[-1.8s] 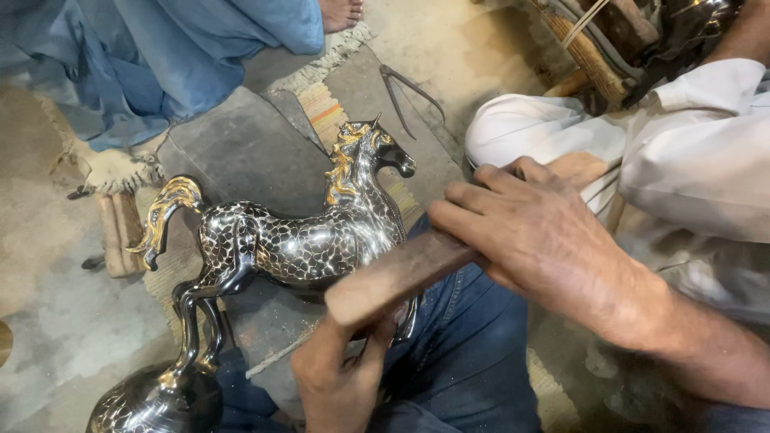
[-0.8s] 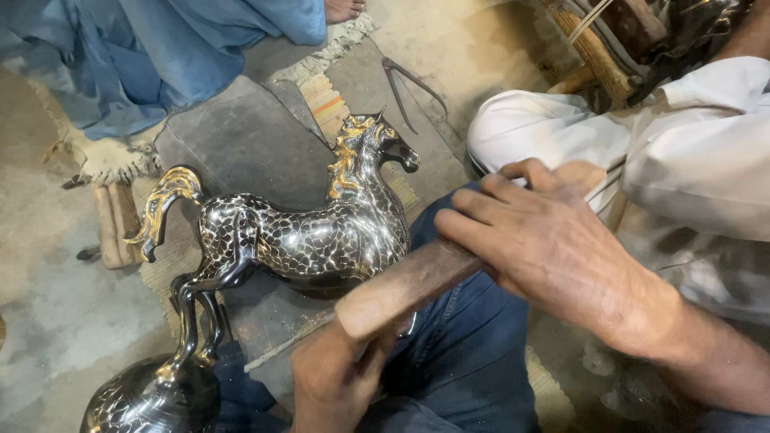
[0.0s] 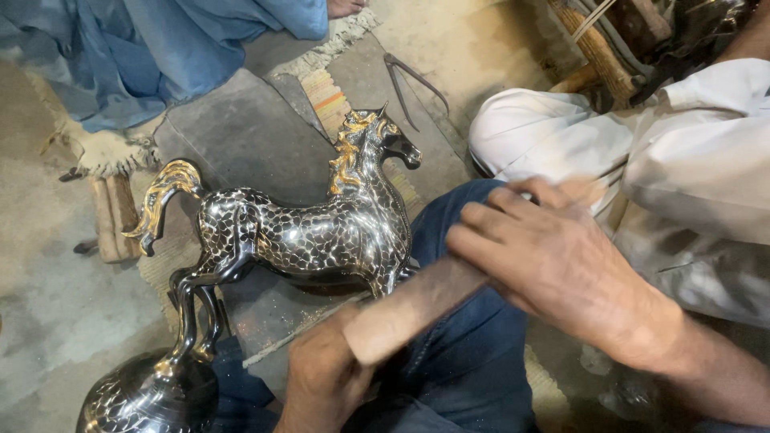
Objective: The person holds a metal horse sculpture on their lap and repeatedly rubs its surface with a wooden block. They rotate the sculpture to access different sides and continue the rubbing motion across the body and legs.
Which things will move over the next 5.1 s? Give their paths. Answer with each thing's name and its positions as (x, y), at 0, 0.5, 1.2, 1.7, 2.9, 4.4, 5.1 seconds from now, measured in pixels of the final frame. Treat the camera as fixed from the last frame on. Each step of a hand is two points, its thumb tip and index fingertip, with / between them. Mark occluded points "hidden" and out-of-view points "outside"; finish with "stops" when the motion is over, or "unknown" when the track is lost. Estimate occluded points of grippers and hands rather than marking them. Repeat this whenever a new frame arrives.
long wooden block: (457, 274) (462, 274) (442, 252) (435, 256) (447, 236) (447, 251) (465, 224)
small dark metal chisel: hidden hidden hidden hidden (387, 293) (381, 309) (386, 305)
left hand: (381, 340)/(375, 320) (390, 344)/(383, 317) (398, 335)/(388, 296) (400, 337)/(386, 301) (398, 321)/(384, 292) (401, 328)/(383, 306) (395, 336)/(381, 301)
right hand: (489, 281)/(456, 237) (492, 277)/(467, 233) (467, 266)/(444, 226) (472, 257)/(439, 216) (481, 242)/(457, 207) (476, 250)/(442, 207) (487, 261)/(481, 233)

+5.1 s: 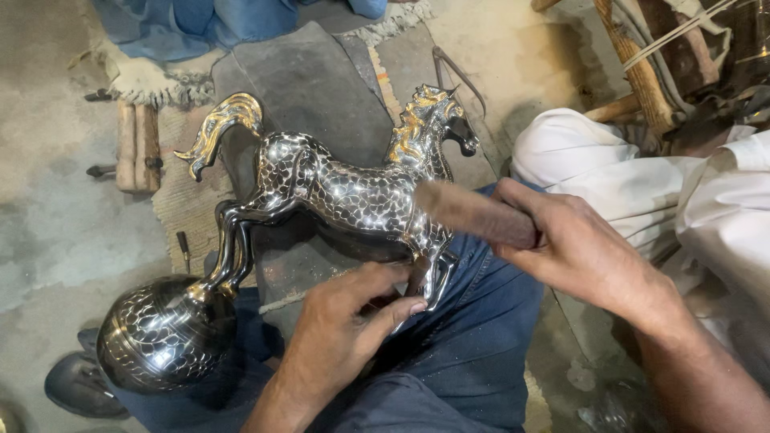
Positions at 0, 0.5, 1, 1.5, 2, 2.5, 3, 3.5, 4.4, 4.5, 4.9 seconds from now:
long wooden block: (493, 220) (481, 239) (486, 227) (476, 246) (464, 196) (473, 198) (499, 160) (514, 170) (504, 143) (495, 134) (486, 149)
small dark metal chisel: (415, 278) (408, 286) (405, 278) hidden hidden hidden (411, 211) (406, 205) (397, 195) stops
left hand: (420, 308)/(410, 274) (413, 312)/(401, 278) (408, 313)/(403, 279) (403, 321)/(399, 287) (408, 249)/(397, 226) (412, 235)/(403, 215) (420, 239)/(421, 207) (418, 234)/(416, 201) (412, 221)/(405, 185) (409, 218)/(405, 195) (409, 224)/(402, 186)
right hand: (509, 259)/(505, 232) (508, 252)/(482, 199) (497, 258)/(491, 219) (507, 259)/(480, 213) (481, 210)/(472, 173) (488, 221)/(486, 180) (510, 171)/(518, 149) (538, 174)/(538, 141) (518, 145)/(527, 123) (517, 153)/(523, 116) (502, 154)/(507, 137)

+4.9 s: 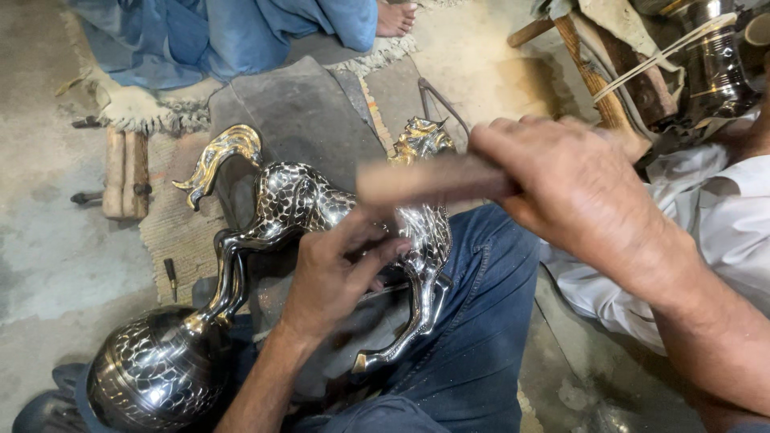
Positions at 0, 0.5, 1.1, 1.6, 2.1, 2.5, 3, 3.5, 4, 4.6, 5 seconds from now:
long wooden block: (475, 176) (474, 184) (472, 176) (479, 195) (471, 182) (467, 185) (469, 201) (468, 205) (468, 202) (473, 203) (478, 210)
small dark metal chisel: (390, 224) (390, 226) (390, 223) (388, 224) (386, 226) (385, 228) (383, 234) (381, 240) hidden hidden hidden
left hand: (404, 247)/(397, 210) (402, 250)/(394, 221) (401, 249)/(402, 220) (398, 251)/(395, 222) (395, 255)/(392, 225) (395, 254)/(387, 222) (388, 258)/(386, 228) (388, 259)/(383, 238) (410, 261)/(398, 238) (404, 265)/(399, 245) (405, 268)/(396, 241)
right hand: (491, 180)/(495, 165) (495, 177)/(492, 167) (493, 196)/(504, 181) (502, 195)/(492, 166) (486, 205)/(494, 184) (495, 199)/(498, 180) (499, 189)/(480, 162) (495, 215)/(492, 189) (502, 208)/(481, 172) (495, 206)/(491, 168) (518, 203)/(497, 167)

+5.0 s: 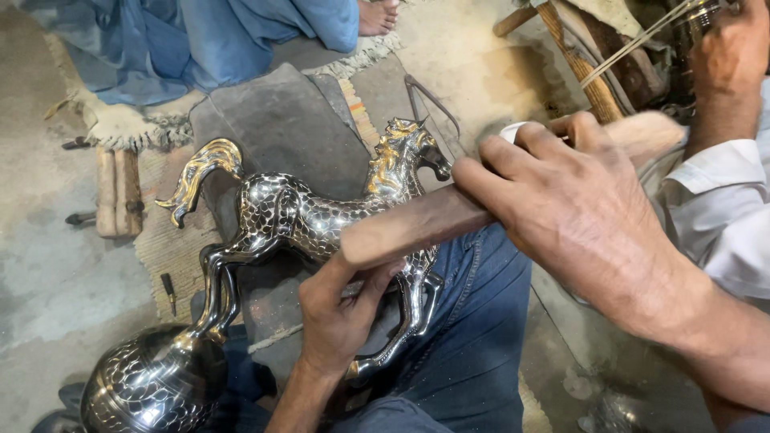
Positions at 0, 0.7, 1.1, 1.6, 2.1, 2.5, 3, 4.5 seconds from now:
long wooden block: (463, 207) (456, 199) (457, 197) (453, 207) (463, 224) (473, 208) (468, 202) (492, 221)
left hand: (396, 269)/(385, 243) (394, 263)/(380, 248) (402, 276)/(390, 255) (402, 282)/(398, 264) (398, 279)/(393, 255) (403, 273)/(397, 250) (405, 269)/(395, 250) (409, 280)/(404, 246)
right hand: (504, 197)/(478, 163) (489, 201)/(460, 168) (489, 195)/(456, 151) (496, 213)/(476, 170) (493, 217)/(471, 180) (510, 213)/(486, 174) (504, 196)/(489, 181) (515, 230)/(512, 197)

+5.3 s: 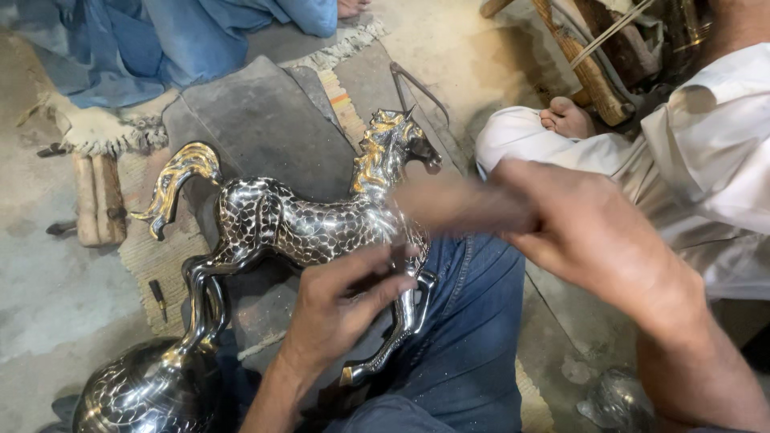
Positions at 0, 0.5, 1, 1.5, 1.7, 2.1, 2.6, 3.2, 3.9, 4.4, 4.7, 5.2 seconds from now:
long wooden block: (481, 207) (505, 195) (486, 222) (487, 227) (493, 225) (516, 223) (474, 248) (482, 250) (483, 253) (484, 259) (483, 269) (482, 276)
small dark metal chisel: (399, 257) (403, 272) (407, 277) (404, 279) (403, 276) (398, 276) hidden hidden hidden hidden hidden hidden
left hand: (406, 290)/(406, 253) (413, 301)/(413, 266) (413, 308)/(414, 270) (413, 310)/(412, 273) (411, 310)/(410, 275) (406, 308)/(408, 270) (401, 317)/(395, 290) (406, 314)/(400, 287) (402, 313)/(402, 283) (410, 327)/(411, 298) (406, 329)/(401, 304) (408, 340)/(399, 321)
right hand: (506, 226)/(506, 193) (498, 231)/(490, 190) (504, 244)/(502, 208) (505, 247)/(503, 205) (506, 242)/(505, 212) (523, 239)/(519, 197) (501, 251)/(474, 200) (521, 250)/(498, 214) (512, 254)/(495, 219) (517, 273)/(488, 217) (513, 265)/(495, 230) (512, 277)/(488, 234)

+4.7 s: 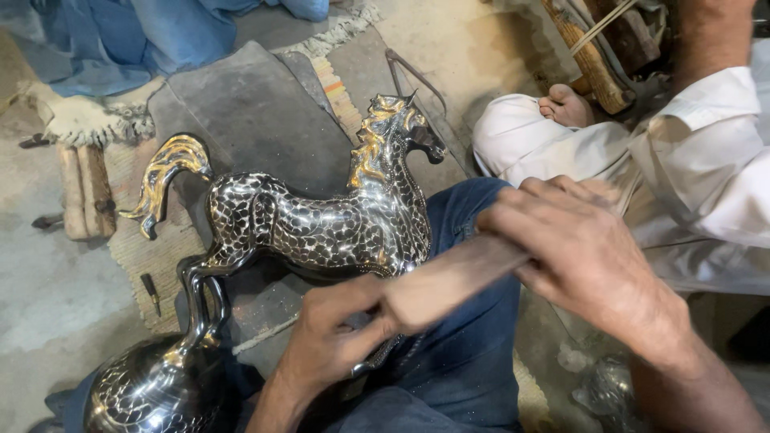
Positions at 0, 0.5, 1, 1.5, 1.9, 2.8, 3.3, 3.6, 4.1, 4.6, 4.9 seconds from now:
black and gold metal horse sculpture: (303, 229) (303, 230) (303, 231) (309, 234) (313, 233) (320, 232) (310, 205) (331, 183) (324, 158) (318, 219) (314, 242)
long wooden block: (481, 261) (481, 269) (492, 278) (491, 283) (520, 243) (453, 312) hidden hidden hidden hidden hidden
small dark metal chisel: hidden hidden hidden (378, 338) (342, 327) (197, 253) (75, 204) (121, 179) (118, 177) (152, 147) hidden
left hand: (403, 322)/(399, 297) (405, 333)/(396, 314) (407, 339)/(413, 308) (405, 346)/(417, 313) (372, 332)/(363, 303) (208, 261)/(201, 260) (106, 212)/(114, 204) (140, 193)/(160, 185) (91, 189)/(120, 156) (125, 138)/(169, 151) (126, 163)/(172, 163)
right hand: (511, 257)/(493, 222) (510, 269)/(486, 226) (511, 268)/(486, 231) (507, 273)/(481, 232) (492, 258)/(499, 222) (397, 209)/(402, 186) (461, 172)/(466, 138) (460, 132)/(459, 101) (514, 128)/(544, 70) (412, 262)/(409, 254) (411, 273)/(376, 265)

